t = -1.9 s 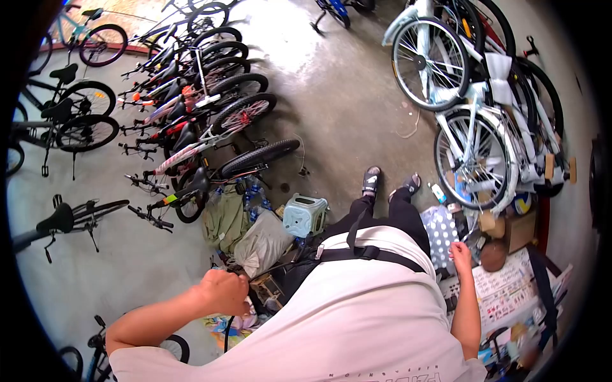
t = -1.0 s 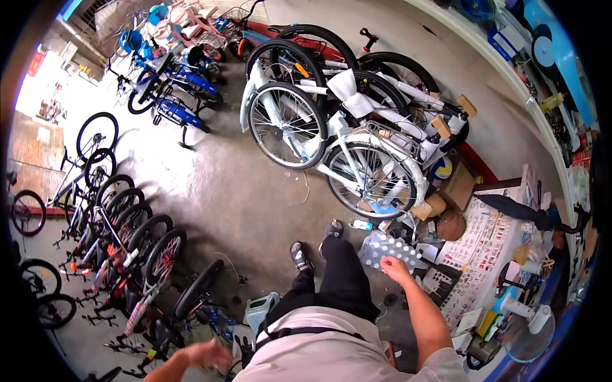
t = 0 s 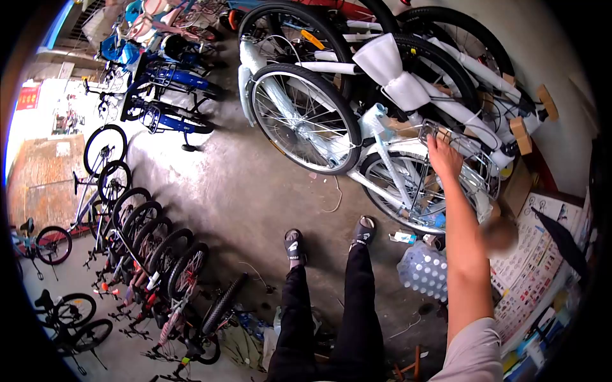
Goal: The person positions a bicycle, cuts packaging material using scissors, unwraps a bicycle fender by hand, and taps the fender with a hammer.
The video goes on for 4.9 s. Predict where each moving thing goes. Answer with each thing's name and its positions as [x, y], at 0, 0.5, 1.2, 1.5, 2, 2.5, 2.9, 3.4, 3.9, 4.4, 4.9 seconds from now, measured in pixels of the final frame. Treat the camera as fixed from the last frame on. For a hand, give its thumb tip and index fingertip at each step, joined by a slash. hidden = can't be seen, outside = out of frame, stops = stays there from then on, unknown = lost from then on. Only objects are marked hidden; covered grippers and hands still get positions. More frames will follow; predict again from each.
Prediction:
light blue bicycle with tied-on front wheel: [368, 153] [346, 179] [331, 201] [331, 202] [334, 204] [332, 276] [335, 315] [380, 327] stops
left hand: [257, 381]/[253, 378] [248, 216]/[244, 201] [256, 202]/[268, 187] [254, 206]/[267, 190] [251, 192]/[260, 186] [208, 272]/[214, 265] [258, 333]/[262, 323] [348, 344]/[350, 337] [355, 341]/[359, 334] stops
right hand: [430, 137]/[436, 149] [386, 206]/[397, 219] [338, 268]/[350, 274] [336, 270]/[347, 278] [337, 276]/[344, 283] outside outside [404, 380]/outside [406, 372]/[400, 377] stops

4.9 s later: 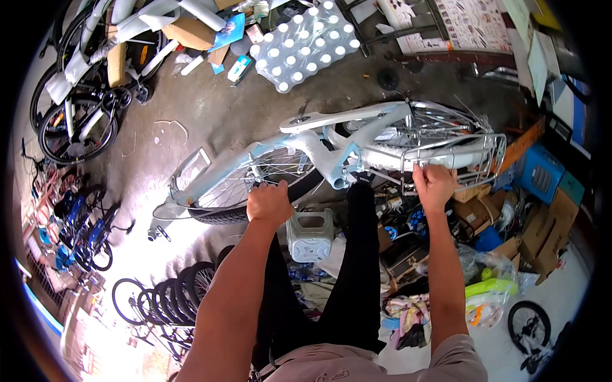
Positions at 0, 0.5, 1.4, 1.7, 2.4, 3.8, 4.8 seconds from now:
light blue bicycle with tied-on front wheel: [335, 153] [332, 156] [339, 150] [345, 150] [330, 132] [327, 137] [329, 151]
small pale blue plastic stool: [310, 235] [310, 235] [310, 235] [310, 235] [310, 235] [280, 240] [262, 223]
left hand: [282, 202]/[279, 193] [279, 206]/[276, 193] [274, 200]/[272, 187] [323, 244]/[315, 243] [353, 277]/[351, 269] [291, 251]/[297, 244] [321, 191]/[315, 184]
right hand: [415, 166]/[425, 181] [415, 178]/[419, 170] [414, 190]/[421, 180] [412, 188]/[423, 182] [416, 173]/[427, 160] [416, 183]/[425, 176] [342, 197]/[336, 198]

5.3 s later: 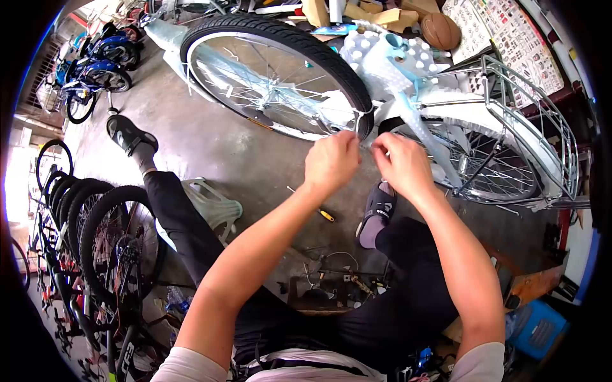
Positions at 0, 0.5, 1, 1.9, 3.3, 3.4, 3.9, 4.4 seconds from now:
left hand: [355, 141]/[353, 141] [338, 124]/[340, 118] [349, 119]/[350, 110] [355, 116]/[349, 109] [282, 250]/[280, 245] [282, 250]/[280, 246] [281, 262]/[278, 256] [278, 263]/[274, 255]
right hand: [373, 143]/[380, 146] [361, 124]/[365, 127] [366, 122]/[368, 125] [368, 123]/[370, 123] [446, 312]/[442, 312] [432, 320]/[428, 320] [385, 323]/[382, 324] [362, 313]/[362, 313]

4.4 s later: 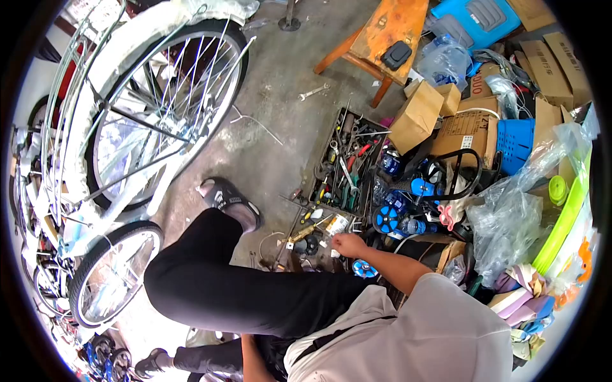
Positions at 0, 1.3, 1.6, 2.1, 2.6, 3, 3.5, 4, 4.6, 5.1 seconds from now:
left hand: [250, 307]/[246, 304] [258, 298]/[257, 296] [258, 298]/[258, 297] [249, 301]/[249, 298] [245, 313]/[244, 309] [244, 309]/[243, 306] [245, 311]/[244, 308] [247, 309]/[244, 304] [252, 308]/[252, 306] [251, 315]/[246, 312]
right hand: [333, 244]/[335, 242] [343, 228]/[343, 227] [341, 228]/[342, 228] [271, 178]/[272, 176] unknown

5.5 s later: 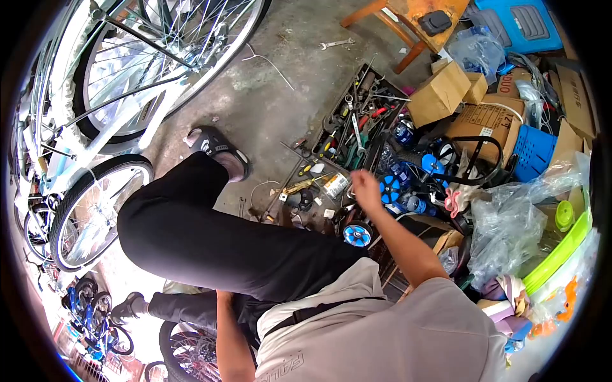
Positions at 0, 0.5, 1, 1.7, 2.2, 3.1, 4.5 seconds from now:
black-handled scissors: hidden hidden [375, 18] [124, 268] [145, 209] [83, 210] [215, 232]
left hand: [232, 270]/[228, 262] [232, 264]/[232, 263] [180, 273]/[176, 267] [133, 260]/[135, 258] [132, 229]/[142, 231] [72, 199]/[84, 193] [214, 230]/[219, 244]
right hand: [354, 175]/[353, 176] [384, 138]/[386, 125] [367, 55]/[383, 58] [128, 283]/[129, 270] [42, 210]/[39, 204] [47, 198]/[44, 192] [46, 202]/[37, 197]

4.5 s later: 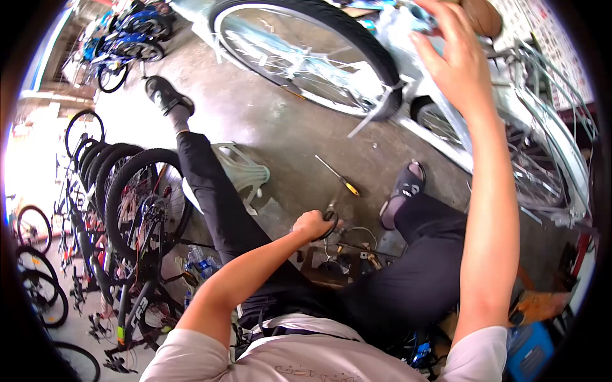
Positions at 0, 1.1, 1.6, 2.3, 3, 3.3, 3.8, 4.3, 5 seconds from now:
light blue bicycle with tied-on front wheel: [411, 81] [396, 79] [394, 81] [377, 72] [380, 62] [384, 73] [395, 78] [404, 91] [406, 102]
black-handled scissors: [329, 216] [222, 64] [227, 58] [228, 57] [236, 70] [280, 143] [281, 170] stops
left hand: [341, 223]/[323, 228] [249, 57]/[254, 67] [252, 54]/[256, 69] [251, 50]/[251, 71] [260, 66]/[261, 85] [295, 159]/[281, 160] [242, 2]/[206, 18] [235, 24]/[245, 32] [348, 110]/[343, 112]
right hand: [420, 32]/[421, 8] [284, 7]/outside [284, 8]/outside [284, 7]/outside [283, 11]/outside [286, 16]/outside [309, 15]/outside [385, 50]/[401, 10] [368, 73]/[387, 72]

